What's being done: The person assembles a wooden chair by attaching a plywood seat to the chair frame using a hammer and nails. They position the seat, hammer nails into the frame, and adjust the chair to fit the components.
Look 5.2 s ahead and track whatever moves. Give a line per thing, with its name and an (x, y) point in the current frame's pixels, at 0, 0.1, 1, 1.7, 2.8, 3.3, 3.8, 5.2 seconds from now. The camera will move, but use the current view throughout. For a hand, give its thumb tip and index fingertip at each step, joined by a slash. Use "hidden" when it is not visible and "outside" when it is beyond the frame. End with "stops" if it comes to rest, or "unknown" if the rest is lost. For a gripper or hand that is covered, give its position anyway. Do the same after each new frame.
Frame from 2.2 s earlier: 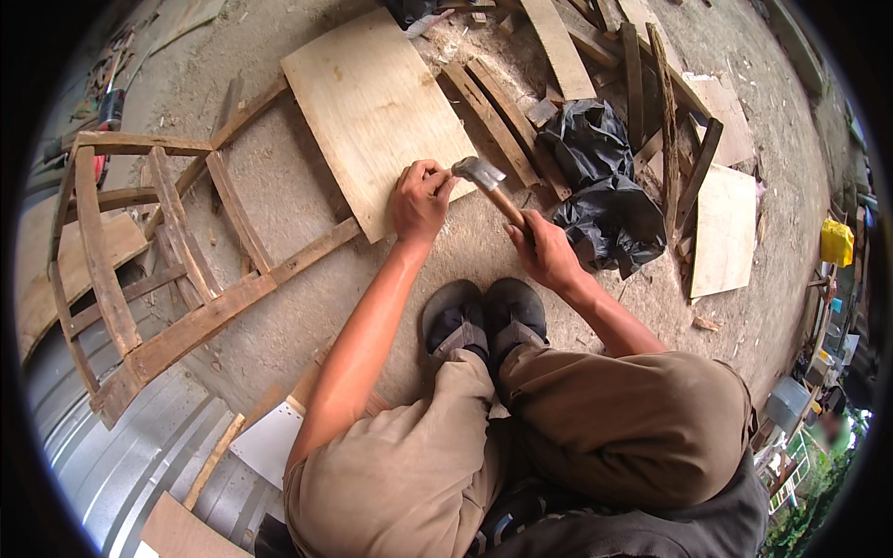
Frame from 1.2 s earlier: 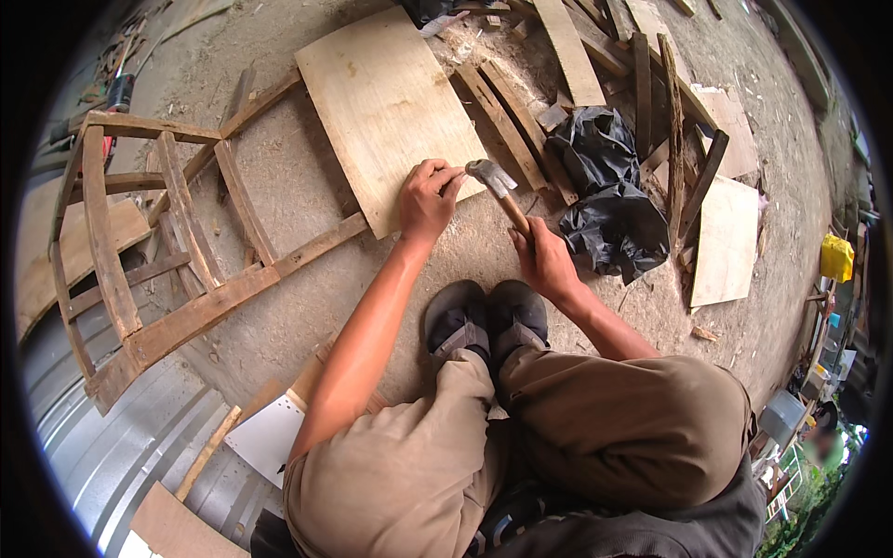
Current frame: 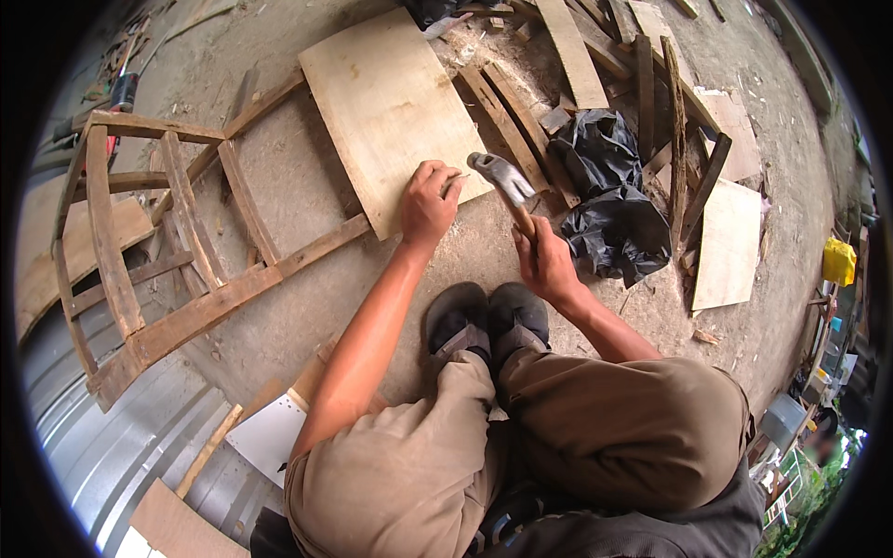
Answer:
claw hammer with wooden handle: (515, 204) (519, 207) (548, 206) (498, 198) (516, 192) hidden hidden hidden
left hand: (459, 178)/(456, 171) (448, 179)/(450, 168) (445, 182)/(448, 170) (443, 181)/(445, 166) (360, 163)/(337, 171) (367, 159)/(345, 170) (343, 146)/(354, 164) unknown
right hand: (515, 239)/(523, 221) (515, 240)/(522, 223) (525, 241)/(535, 226) (513, 238)/(524, 228) (513, 209)/(530, 171) (461, 180)/(487, 133) (462, 158)/(487, 146) unknown

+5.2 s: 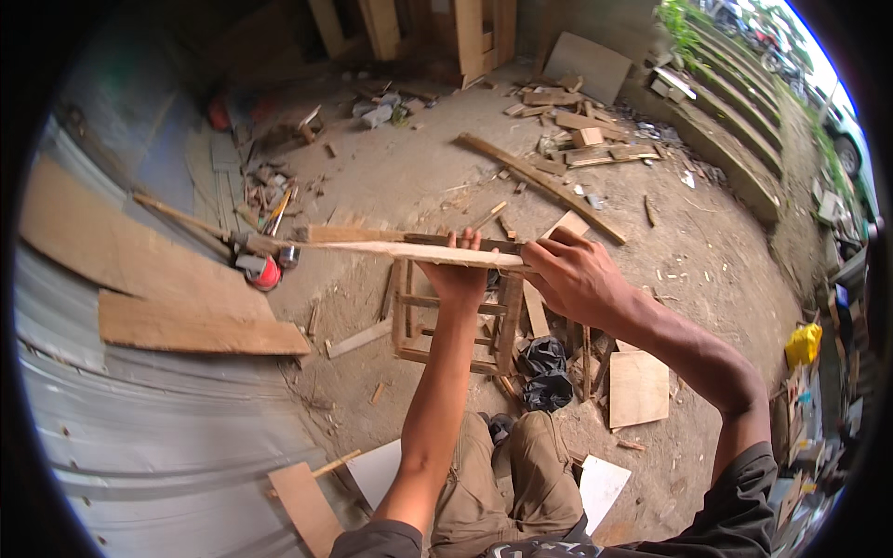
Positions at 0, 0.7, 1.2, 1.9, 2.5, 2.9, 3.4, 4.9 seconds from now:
wooden chair frame with plywood backrest: (453, 286) (824, 443) (815, 459) (795, 429) (786, 440) (789, 439) (779, 397) (707, 286)
left hand: (416, 245)/(456, 231) (753, 383)/(770, 377) (734, 362)/(750, 366) (686, 257)/(694, 256) (696, 390)/(722, 394) (706, 410)/(725, 412) (678, 266)/(693, 259) (586, 175)/(596, 175)
right hand: (528, 275)/(535, 264) (761, 415)/(764, 408) (737, 468)/(740, 466) (708, 467)/(716, 466) (704, 458)/(711, 454) (700, 449)/(707, 443) (699, 442)/(705, 444) (684, 425)/(696, 436)

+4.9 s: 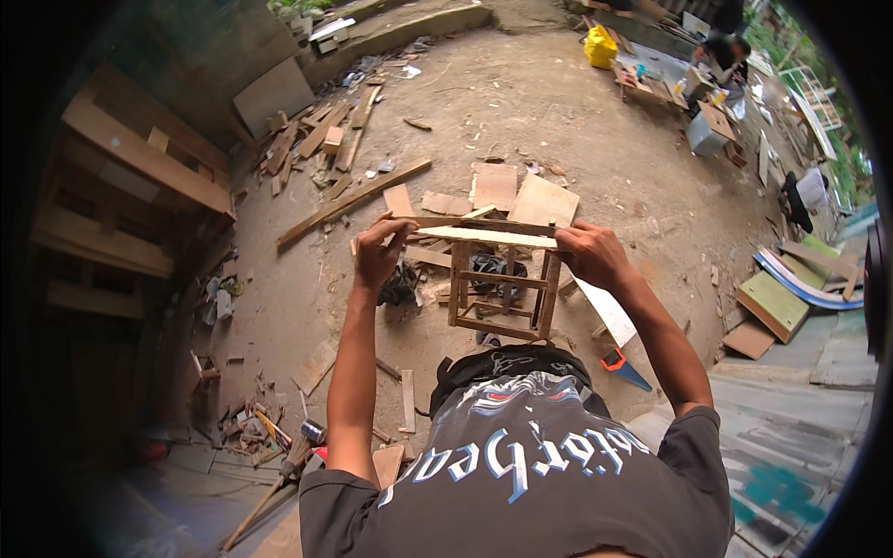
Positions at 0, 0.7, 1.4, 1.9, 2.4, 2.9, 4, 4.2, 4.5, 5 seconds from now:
wooden chair frame with plywood backrest: (500, 265) (495, 265) (493, 264) (490, 273) (486, 281) (463, 292) (398, 336) (398, 328) (404, 322) (434, 345)
left hand: (409, 229)/(412, 224) (413, 235)/(409, 229) (399, 222)/(395, 230) (408, 232)/(399, 237) (343, 314)/(379, 310) (361, 340)/(379, 346) (317, 393)/(320, 381) (383, 386)/(381, 390) (422, 376)/(432, 383) (435, 389)/(447, 395)
right hand: (558, 251)/(567, 248) (569, 253)/(575, 247) (570, 256)/(576, 252) (561, 259)/(566, 253) (575, 297)/(575, 292) (523, 303)/(523, 300) (397, 282)/(391, 266) (443, 296)/(452, 286) (462, 322)/(470, 314) (469, 328)/(480, 327)

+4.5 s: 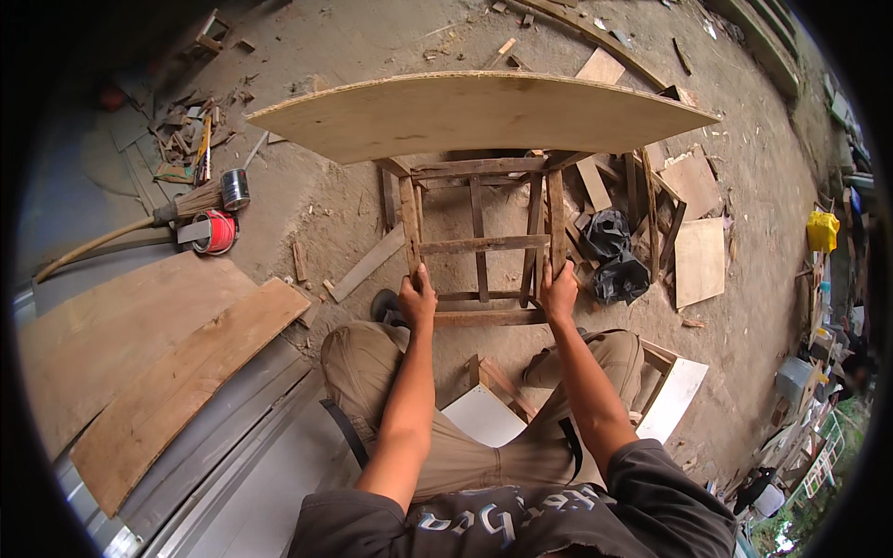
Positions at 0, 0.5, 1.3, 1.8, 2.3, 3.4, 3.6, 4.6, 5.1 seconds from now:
wooden chair frame with plywood backrest: (480, 174) (478, 243) (469, 254) (468, 260) (467, 190) (464, 179) (467, 174) (462, 181) (463, 191)
left hand: (424, 264)/(423, 282) (419, 294)/(421, 314) (420, 299)/(407, 294) (431, 312)/(417, 301) (405, 267)/(412, 283) (400, 219)/(396, 234) (403, 217)/(399, 231) (479, 235)/(468, 230) (545, 230)/(529, 209)
right hand: (545, 261)/(561, 263) (544, 276)/(552, 289) (540, 280)/(542, 284) (539, 280)/(544, 288) (549, 249)/(551, 258) (542, 205)/(551, 218) (541, 201)/(554, 213) (565, 231)/(570, 225) (612, 261)/(619, 270)

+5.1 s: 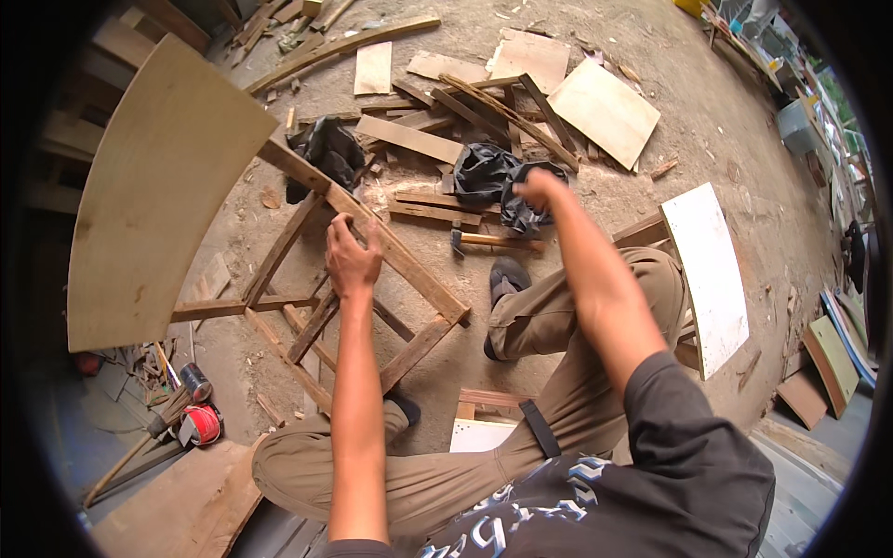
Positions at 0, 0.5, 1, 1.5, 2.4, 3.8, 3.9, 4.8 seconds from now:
wooden chair frame with plywood backrest: (283, 251) (291, 239) (295, 232) (268, 260) (252, 261) stops
square plywood seat panel: (606, 112) (601, 115) (619, 90) (531, 39) (402, 255) (372, 265) (371, 266) (378, 263)
left hand: (378, 217)/(352, 214) (424, 190)/(415, 187) (418, 180)/(413, 177) (308, 192)/(310, 188) (172, 322)/(223, 283) (277, 314)/(263, 315) (283, 317)/(265, 317) (284, 321)/(267, 315)
right hand: (518, 185)/(537, 188) (588, 137)/(602, 129) (625, 91)/(624, 86) (661, 27)/(639, 27) (475, 393)/(447, 390) (408, 237)/(426, 231) (409, 236)/(424, 224) (413, 222)/(418, 208)

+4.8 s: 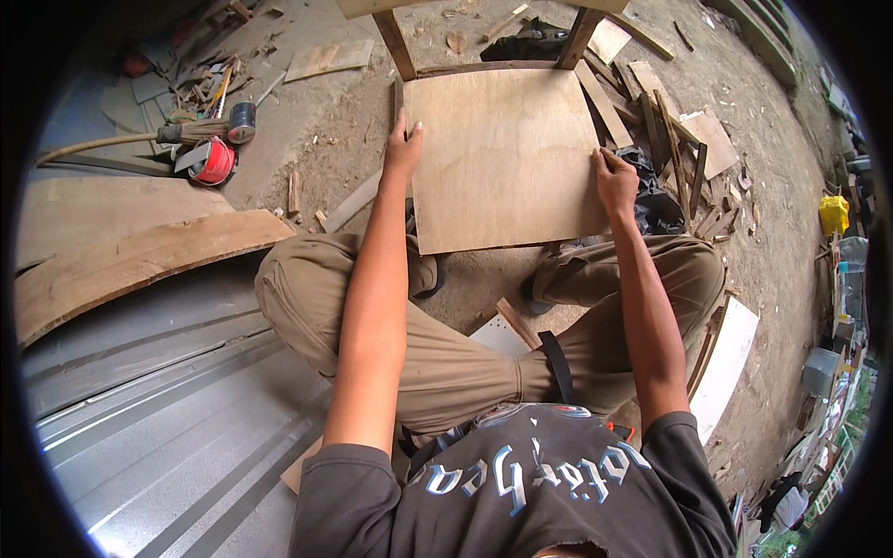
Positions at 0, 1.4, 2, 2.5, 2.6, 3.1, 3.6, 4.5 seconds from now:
left hand: (418, 124)/(400, 109) (419, 128)/(405, 124) (407, 119)/(399, 115) (410, 116)/(397, 109) (412, 117)/(394, 108) (435, 121)/(429, 101) (433, 123)/(424, 101) (523, 113)/(522, 86)
right hand: (595, 151)/(600, 147) (557, 115)/(587, 103) (566, 117)/(584, 122) (568, 115)/(585, 114) (562, 113)/(583, 102) (519, 111)/(537, 85) (564, 109)/(589, 121) (559, 115)/(566, 142)

